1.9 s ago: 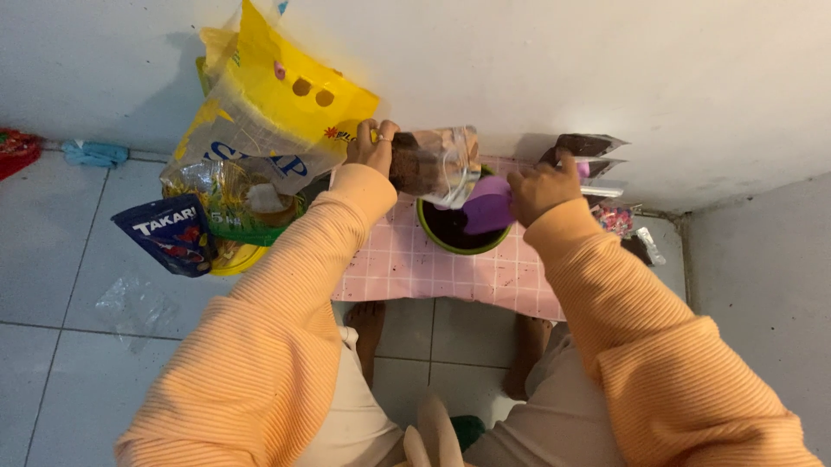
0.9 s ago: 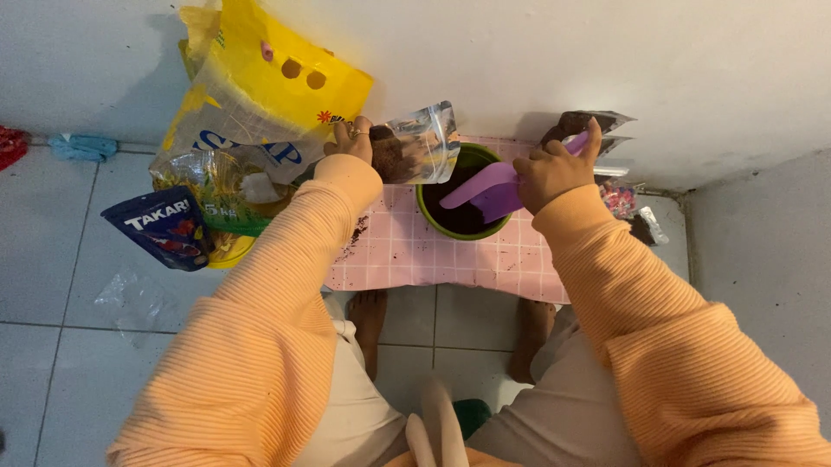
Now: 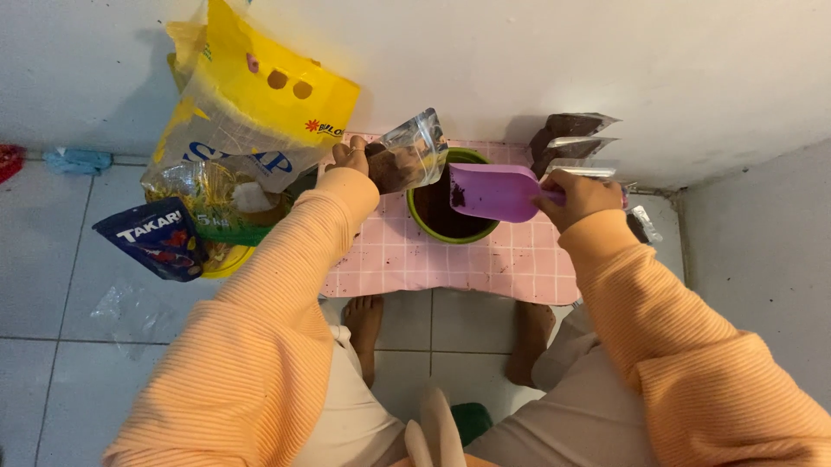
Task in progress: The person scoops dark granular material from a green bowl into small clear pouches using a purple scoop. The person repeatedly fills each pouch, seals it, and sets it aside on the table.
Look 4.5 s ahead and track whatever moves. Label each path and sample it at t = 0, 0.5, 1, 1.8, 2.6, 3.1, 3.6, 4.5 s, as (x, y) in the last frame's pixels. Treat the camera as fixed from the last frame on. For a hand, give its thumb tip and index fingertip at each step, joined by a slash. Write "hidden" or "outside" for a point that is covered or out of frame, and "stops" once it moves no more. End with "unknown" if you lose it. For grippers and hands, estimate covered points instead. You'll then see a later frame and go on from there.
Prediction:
purple plastic scoop: (506, 193) (558, 149) (557, 149) (540, 149) (535, 144) (529, 139) stops
clear silver-backed zip pouch: (408, 156) (431, 150) (441, 156) (437, 151) (439, 149) (439, 147) stops
left hand: (362, 203)/(361, 154) (371, 142)/(364, 162) (393, 195)/(396, 152) (393, 195)/(387, 145) (400, 199)/(391, 143) (401, 194)/(391, 139) (398, 193)/(386, 140) (408, 186)/(377, 148)
right hand: (536, 199)/(549, 193) (600, 172)/(615, 168) (600, 163)/(622, 166) (576, 180)/(598, 180) (566, 189)/(590, 184) (562, 187)/(588, 184) (564, 186)/(592, 180) (563, 182)/(587, 171)

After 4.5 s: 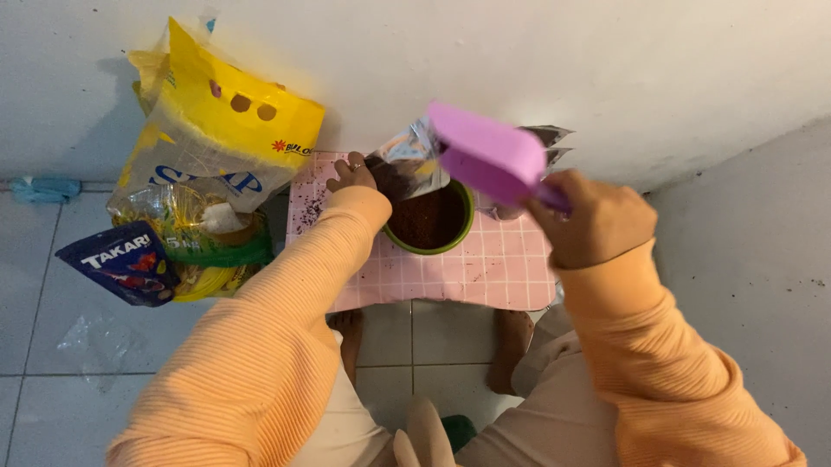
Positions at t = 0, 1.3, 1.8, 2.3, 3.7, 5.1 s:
purple plastic scoop: (496, 158) (435, 193) (435, 197) (439, 184) (450, 202) (463, 202)
clear silver-backed zip pouch: (408, 166) (387, 128) (383, 128) (403, 159) (400, 157) (413, 163)
left hand: (384, 205)/(353, 168) (359, 191)/(336, 145) (380, 200)/(342, 165) (397, 220)/(363, 194) (429, 200)/(383, 178) (430, 238)/(386, 188)
right hand: (530, 199)/(552, 188) (454, 206)/(457, 206) (462, 206)/(467, 207) (465, 194)/(469, 192) (470, 212)/(480, 200) (487, 220)/(497, 204)

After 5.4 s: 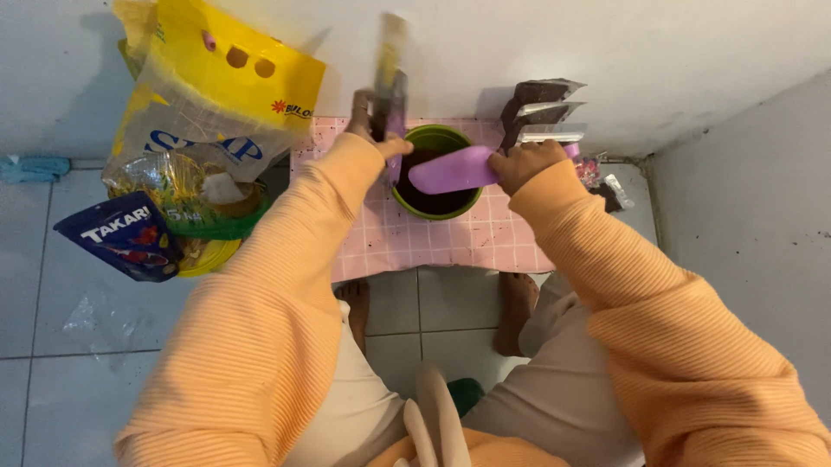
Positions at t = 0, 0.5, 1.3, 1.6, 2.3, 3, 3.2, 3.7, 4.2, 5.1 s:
purple plastic scoop: (462, 170) (467, 173) (463, 174) (461, 175) (448, 195) (505, 159) (519, 147) (517, 156) stops
clear silver-backed zip pouch: (390, 88) (389, 117) (392, 142) (389, 148) (393, 157) (398, 162) (413, 163) (430, 162) stops
left hand: (416, 152)/(377, 95) (396, 89)/(386, 68) (391, 170)/(384, 127) (408, 178)/(379, 130) (410, 191)/(378, 142) (410, 195)/(379, 150) (425, 194)/(396, 152) (447, 196)/(418, 146) (448, 200)/(415, 154) (447, 194)/(413, 152)
right hand: (506, 179)/(502, 165) (494, 187)/(507, 173) (504, 198)/(505, 176) (498, 200)/(501, 179) (469, 214)/(483, 202) (530, 188)/(546, 187) (552, 181)/(562, 177) (556, 182)/(582, 184) stops

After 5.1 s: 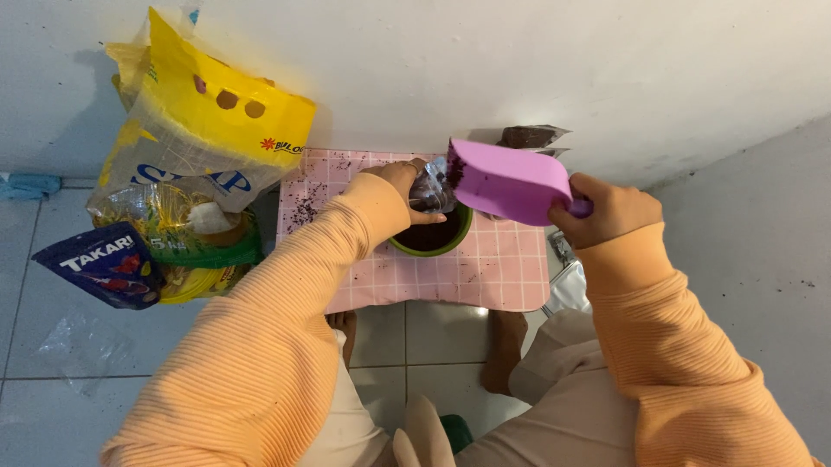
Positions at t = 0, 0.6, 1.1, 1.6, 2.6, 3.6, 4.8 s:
purple plastic scoop: (517, 184) (460, 215) (452, 210) (491, 163) (492, 168) (452, 212) (505, 174)
clear silver-backed zip pouch: (432, 187) (410, 172) (407, 172) (408, 173) (413, 177) (404, 169) (423, 184)
left hand: (448, 219)/(415, 175) (420, 202)/(395, 162) (417, 197)/(391, 158) (416, 200)/(393, 157) (428, 211)/(393, 168) (416, 201)/(393, 157) (433, 216)/(418, 171)
right hand: (556, 211)/(584, 210) (484, 227)/(493, 216) (472, 218)/(480, 205) (516, 186)/(528, 182) (535, 189)/(561, 185) (476, 222)/(486, 216) (544, 193)/(554, 192)

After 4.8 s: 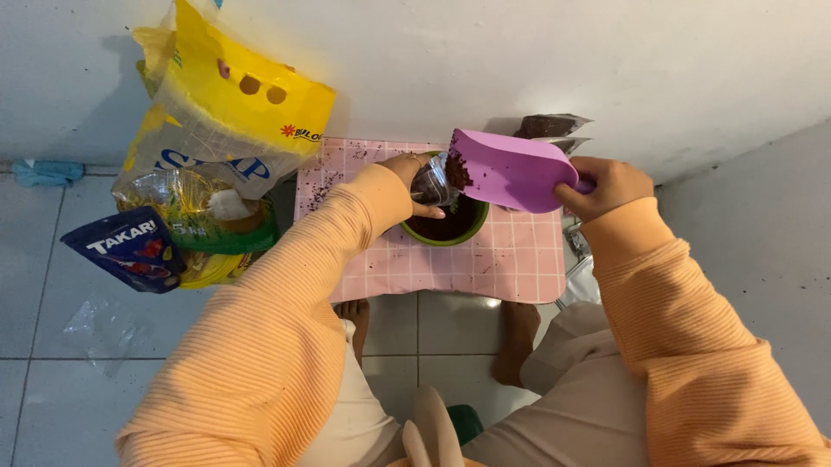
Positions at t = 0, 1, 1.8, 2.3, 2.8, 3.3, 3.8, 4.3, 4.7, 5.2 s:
purple plastic scoop: (519, 171) (523, 175) (522, 173) (518, 177) (517, 178) (511, 180) (520, 163) (490, 198) (477, 202) (469, 205)
clear silver-backed zip pouch: (435, 180) (435, 181) (435, 184) (435, 184) (434, 185) (435, 183) (432, 179) (429, 145) (425, 151) (422, 152)
left hand: (444, 213)/(430, 167) (447, 214)/(431, 154) (448, 219)/(430, 158) (448, 219)/(429, 158) (452, 219)/(429, 159) (453, 223)/(426, 163) (443, 216)/(422, 159) (448, 173)/(431, 124) (444, 181)/(432, 133) (442, 183)/(419, 128)
right hand: (560, 191)/(570, 190) (562, 188)/(576, 189) (562, 188)/(579, 188) (559, 192)/(582, 195) (556, 198)/(586, 194) (547, 201)/(573, 192) (554, 190)/(580, 186) (512, 211)/(530, 202) (500, 207)/(513, 203) (491, 214)/(505, 213)

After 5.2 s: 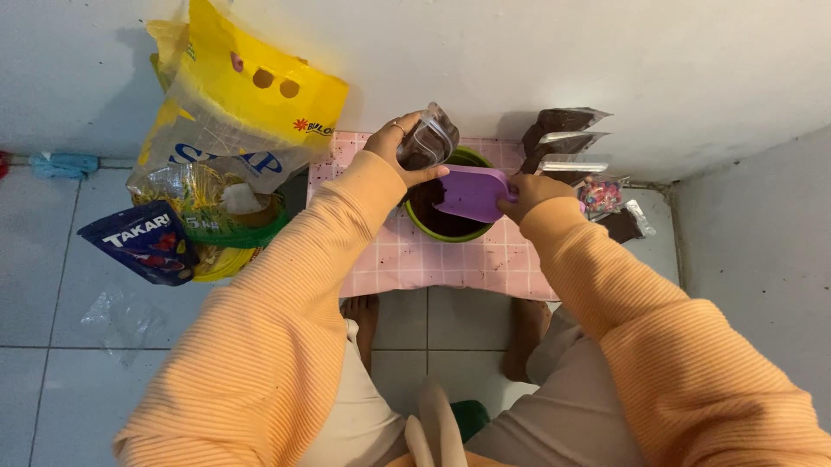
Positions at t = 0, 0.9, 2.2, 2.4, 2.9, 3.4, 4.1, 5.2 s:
purple plastic scoop: (475, 193) (556, 160) (541, 172) (540, 173) (537, 171) (543, 148) (459, 200) (498, 173)
clear silver-backed zip pouch: (428, 139) (437, 167) (445, 176) (445, 176) (446, 175) (435, 153) (426, 135) (421, 133)
left hand: (448, 171)/(425, 115) (443, 206)/(442, 138) (445, 213)/(455, 138) (446, 213)/(454, 140) (446, 213)/(461, 140) (441, 190)/(429, 120) (432, 166)/(409, 97) (430, 163)/(402, 96)
right hand: (497, 203)/(512, 202) (603, 174)/(597, 187) (593, 181)/(599, 194) (593, 182)/(611, 195) (590, 179)/(612, 192) (585, 158)/(606, 183) (504, 212)/(501, 194) (523, 197)/(539, 193)

